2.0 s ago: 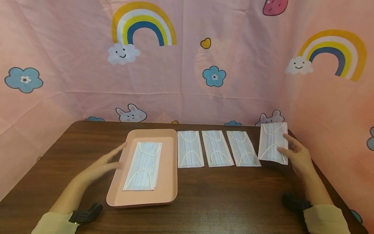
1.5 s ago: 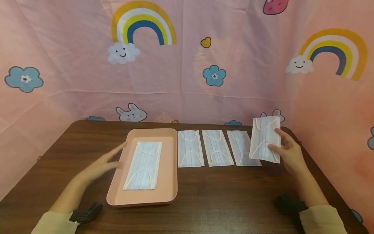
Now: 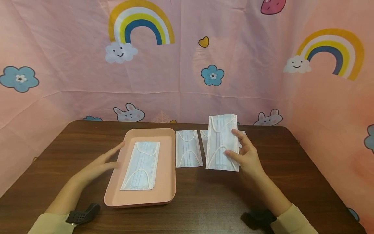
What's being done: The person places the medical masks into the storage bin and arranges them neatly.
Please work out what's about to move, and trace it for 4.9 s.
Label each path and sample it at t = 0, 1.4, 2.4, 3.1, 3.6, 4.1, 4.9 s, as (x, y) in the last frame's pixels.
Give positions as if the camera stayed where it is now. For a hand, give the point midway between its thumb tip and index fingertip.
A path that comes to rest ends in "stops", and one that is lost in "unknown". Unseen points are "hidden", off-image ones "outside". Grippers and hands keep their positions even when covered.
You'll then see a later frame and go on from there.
light blue medical mask: (223, 142) (172, 148) (146, 156) (140, 160) (141, 164) stops
right hand: (223, 142) (172, 144) (144, 149) (137, 151) (140, 157) (143, 161) (141, 163)

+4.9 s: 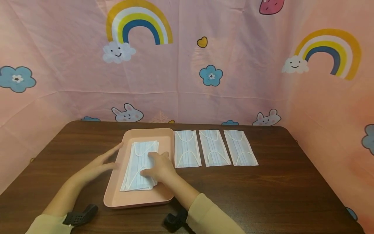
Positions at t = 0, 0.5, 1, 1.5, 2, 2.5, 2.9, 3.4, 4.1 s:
right hand: (140, 163) (138, 160) (158, 153) (188, 145) (217, 136) (234, 134) (240, 138) (240, 141) (239, 144)

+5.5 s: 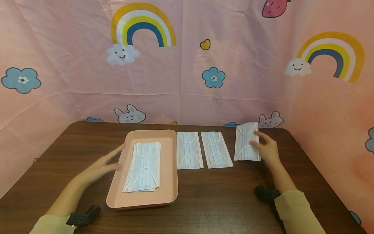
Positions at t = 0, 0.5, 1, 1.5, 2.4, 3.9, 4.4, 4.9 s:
light blue medical mask: (247, 142) (245, 135) (238, 132) (224, 134) (187, 143) (145, 166) (143, 167) (143, 169)
right hand: (247, 136) (246, 130) (239, 127) (225, 129) (187, 136) (142, 154) (144, 161) (145, 166)

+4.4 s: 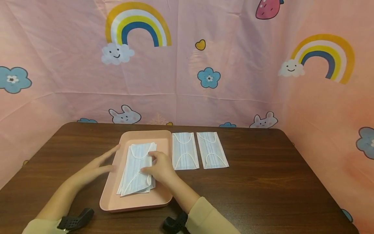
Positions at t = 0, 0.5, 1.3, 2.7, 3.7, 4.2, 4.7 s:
right hand: (139, 162) (139, 167) (141, 160) (195, 143) (211, 143) (212, 145) (210, 147)

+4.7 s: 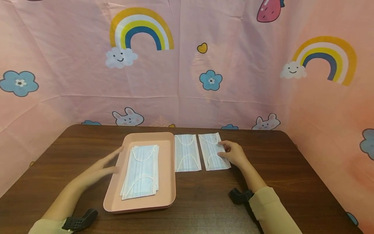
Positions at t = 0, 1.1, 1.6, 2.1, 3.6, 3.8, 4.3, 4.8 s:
light blue medical mask: (213, 151) (215, 148) (216, 144) (214, 140) (193, 141) (185, 142) (167, 145) (152, 150)
right hand: (213, 149) (215, 145) (215, 142) (214, 139) (192, 137) (184, 138) (165, 140) (150, 145)

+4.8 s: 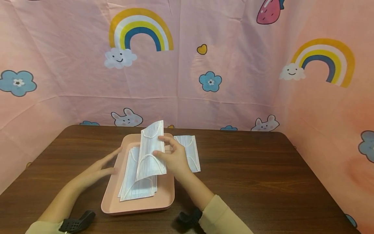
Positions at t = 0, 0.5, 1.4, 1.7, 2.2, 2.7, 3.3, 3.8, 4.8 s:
light blue medical mask: (151, 151) (144, 157) (141, 167) (140, 170) stops
right hand: (149, 146) (142, 150) (139, 160) (140, 163) (141, 167) (141, 169) (141, 168) (142, 161) (168, 152)

